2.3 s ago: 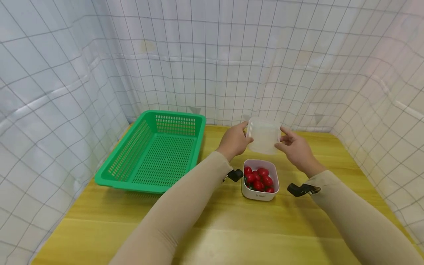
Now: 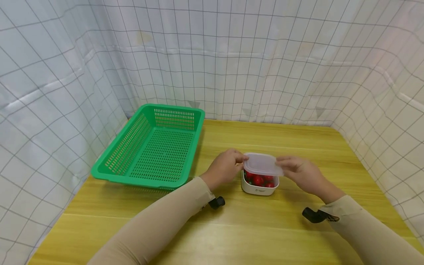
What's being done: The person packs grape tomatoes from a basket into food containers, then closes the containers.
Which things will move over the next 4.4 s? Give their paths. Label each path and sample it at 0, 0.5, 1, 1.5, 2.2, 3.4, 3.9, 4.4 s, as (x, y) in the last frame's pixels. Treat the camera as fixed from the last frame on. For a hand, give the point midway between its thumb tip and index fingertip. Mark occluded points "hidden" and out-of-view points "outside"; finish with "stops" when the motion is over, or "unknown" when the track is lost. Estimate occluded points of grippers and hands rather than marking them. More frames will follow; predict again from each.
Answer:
left hand: (240, 162) (239, 165) (242, 165) (242, 167) (244, 170) stops
right hand: (272, 168) (270, 171) (267, 168) (265, 170) (262, 170) (260, 167) stops

